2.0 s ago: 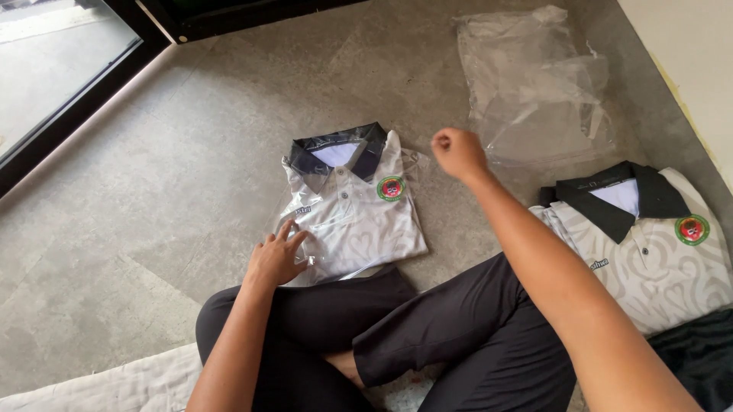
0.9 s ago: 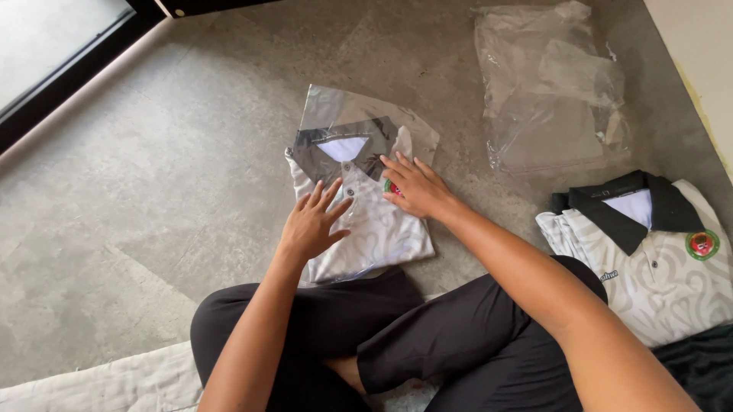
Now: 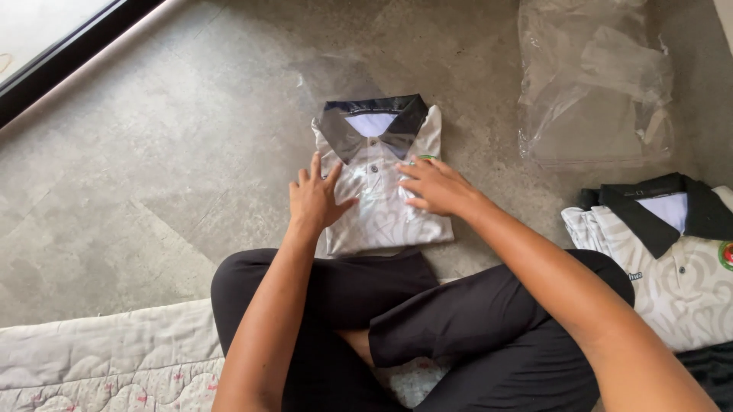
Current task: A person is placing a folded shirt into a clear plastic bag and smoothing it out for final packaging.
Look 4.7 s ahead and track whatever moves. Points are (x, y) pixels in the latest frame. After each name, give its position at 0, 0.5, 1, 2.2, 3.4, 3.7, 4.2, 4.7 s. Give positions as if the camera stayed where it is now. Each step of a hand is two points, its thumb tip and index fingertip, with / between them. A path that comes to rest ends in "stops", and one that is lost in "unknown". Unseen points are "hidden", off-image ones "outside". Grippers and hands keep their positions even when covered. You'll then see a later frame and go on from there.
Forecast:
clear plastic bag: (355, 154) (337, 153) (329, 178) (345, 175) (345, 180) (348, 184) (345, 195) (337, 197)
left hand: (354, 201)/(338, 165) (366, 240)/(366, 214) (370, 226)/(360, 215) (246, 201)/(257, 182) (262, 179)/(267, 173) (243, 185)/(254, 191) (228, 190)/(231, 207) (233, 187)/(243, 181)
right hand: (409, 203)/(404, 186) (408, 220)/(418, 217) (401, 211)/(403, 209) (439, 180)/(426, 174) (441, 179)/(440, 176) (457, 156)/(452, 163) (463, 142)/(460, 142) (445, 160)/(443, 157)

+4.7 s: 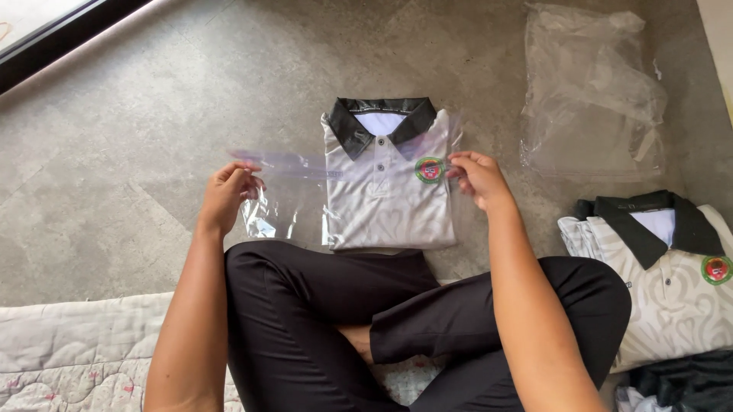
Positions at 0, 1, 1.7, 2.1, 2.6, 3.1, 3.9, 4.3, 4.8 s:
folded white polo shirt with black collar: (388, 177) (388, 177) (388, 177) (388, 177) (389, 173) (392, 160) (396, 152) (386, 152) (386, 152)
clear plastic bag: (348, 189) (349, 180) (355, 179) (352, 177) (354, 176) (357, 159) (255, 160) (240, 167) (235, 168)
left hand: (247, 171)/(257, 167) (251, 181)/(260, 181) (348, 202)/(345, 164) (392, 224)/(379, 171) (395, 223)/(382, 171) (396, 208)/(385, 158) (303, 206)/(295, 154) (300, 202)/(280, 155) (307, 206)/(297, 152)
right hand: (455, 160)/(452, 156) (457, 150)/(474, 138) (425, 172)/(449, 146) (428, 172)/(451, 175) (420, 167)/(428, 168) (426, 155)/(431, 150) (421, 152)/(446, 127) (394, 179)/(400, 144) (386, 195)/(368, 156)

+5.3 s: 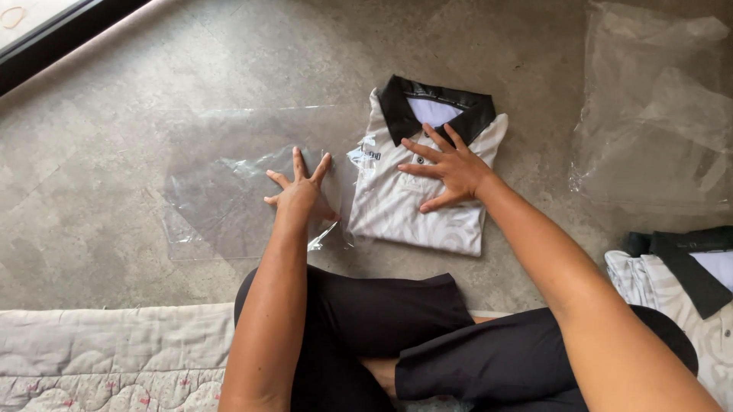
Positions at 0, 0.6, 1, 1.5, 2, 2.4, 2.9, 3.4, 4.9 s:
folded white polo shirt with black collar: (424, 172) (462, 192) (464, 193) (464, 193) (464, 193) (464, 193) (464, 193) (464, 189) (467, 215)
clear plastic bag: (263, 181) (259, 195) (271, 202) (275, 213) (275, 203) (277, 202) (269, 237) stops
left hand: (334, 221)/(324, 156) (326, 227)/(321, 163) (350, 216)/(338, 173) (352, 183)/(340, 159) (362, 193)/(347, 156) (366, 193)/(352, 150) (393, 211)/(393, 174) (430, 234)/(434, 200) (411, 234)/(427, 203)
right hand: (422, 213)/(403, 170) (423, 197)/(457, 169) (426, 198)/(460, 170) (426, 197)/(460, 170) (426, 194)/(461, 168) (425, 196)/(460, 168) (435, 184)/(458, 166) (461, 162)/(471, 154) (476, 215)/(472, 199)

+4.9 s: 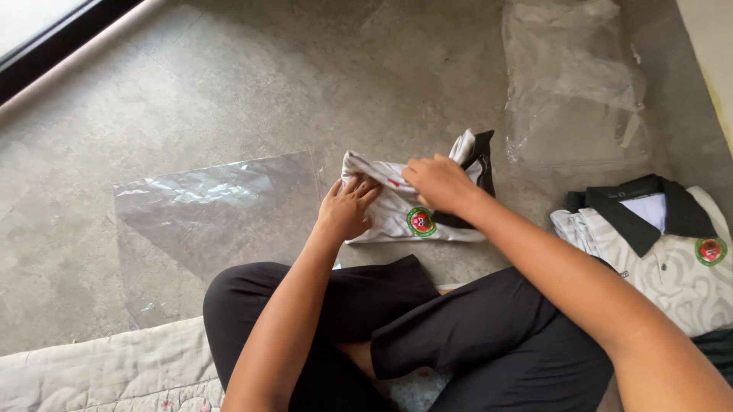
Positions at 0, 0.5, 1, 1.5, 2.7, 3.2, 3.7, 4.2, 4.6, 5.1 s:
folded white polo shirt with black collar: (415, 197) (420, 214) (412, 219) (404, 212) (404, 216) (404, 215) (406, 213) (423, 194) (423, 190) (423, 197)
left hand: (365, 222)/(377, 191) (365, 224)/(360, 211) (357, 210)/(352, 191) (330, 185)/(336, 173) (347, 193)/(335, 191) (350, 200)/(338, 195) (349, 205)/(334, 168) (396, 207)/(394, 169) (393, 207)/(392, 170) (396, 211)/(392, 176)
right hand: (421, 195)/(414, 180) (420, 236)/(413, 218) (406, 235)/(408, 224) (391, 241)/(391, 225) (426, 224)/(438, 234) (414, 201)/(421, 193) (411, 198)/(418, 193) (421, 179)/(422, 165) (391, 204)/(397, 166) (435, 182)/(455, 156)

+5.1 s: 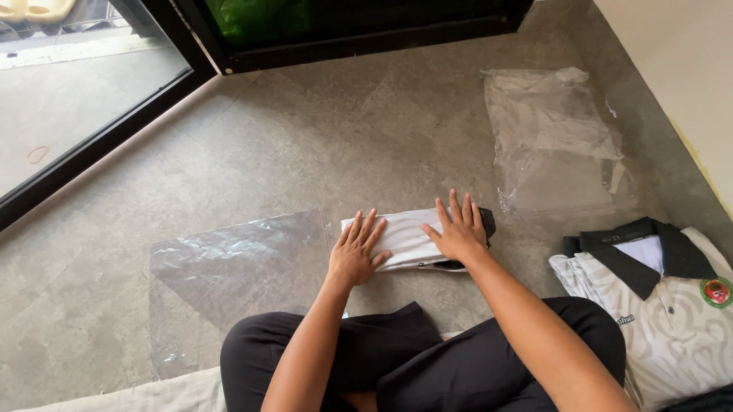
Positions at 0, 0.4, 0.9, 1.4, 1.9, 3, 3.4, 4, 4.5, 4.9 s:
folded white polo shirt with black collar: (416, 239) (416, 239) (416, 239) (415, 232) (412, 224) (393, 226) (399, 221) (396, 214) (400, 212) (394, 216)
clear plastic bag: (244, 288) (244, 288) (244, 288) (244, 288) (244, 288) (244, 288) (240, 287) (257, 261) (266, 256) (263, 257)
left hand: (389, 253)/(384, 222) (372, 238)/(350, 213) (373, 244)/(350, 219) (371, 263)/(374, 244) (370, 239)/(369, 236) (325, 201)/(320, 205) (322, 262)/(318, 266) (319, 224)/(320, 229) (325, 221)/(319, 216) (331, 221)/(330, 221)
right hand: (424, 225)/(441, 202) (424, 226)/(441, 203) (425, 227)/(441, 204) (413, 272)/(408, 225) (429, 252)/(411, 220) (417, 229)/(400, 227) (422, 224)/(407, 224) (423, 219)/(404, 217) (427, 216)/(407, 215) (421, 220)/(399, 217)

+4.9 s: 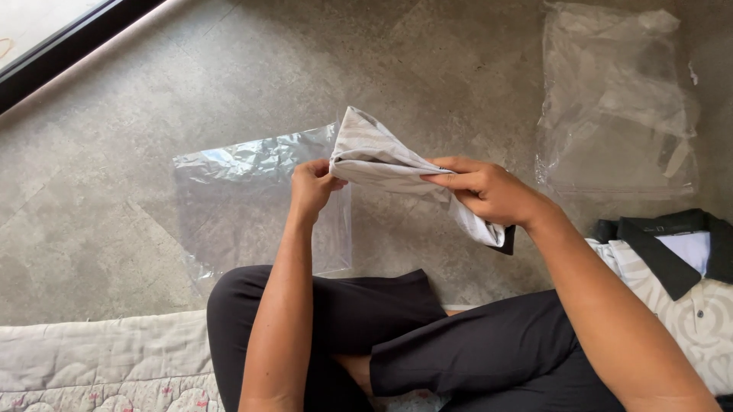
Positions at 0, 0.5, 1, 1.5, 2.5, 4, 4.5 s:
folded white polo shirt with black collar: (420, 177) (422, 185) (417, 187) (420, 193) (416, 194) (409, 188) (413, 186)
clear plastic bag: (262, 206) (260, 205) (266, 207) (256, 201) (259, 200) (266, 191) (273, 168)
left hand: (344, 170)/(343, 169) (331, 164)/(329, 166) (335, 171)/(341, 173) (326, 157)/(329, 160) (322, 163)/(325, 171) (323, 153)/(332, 149) (335, 166)/(348, 165)
right hand: (452, 186)/(426, 180) (451, 193)/(427, 190) (445, 195)/(420, 194) (453, 200)/(432, 202) (443, 197)/(415, 194) (435, 195)/(420, 197) (437, 191)/(422, 192)

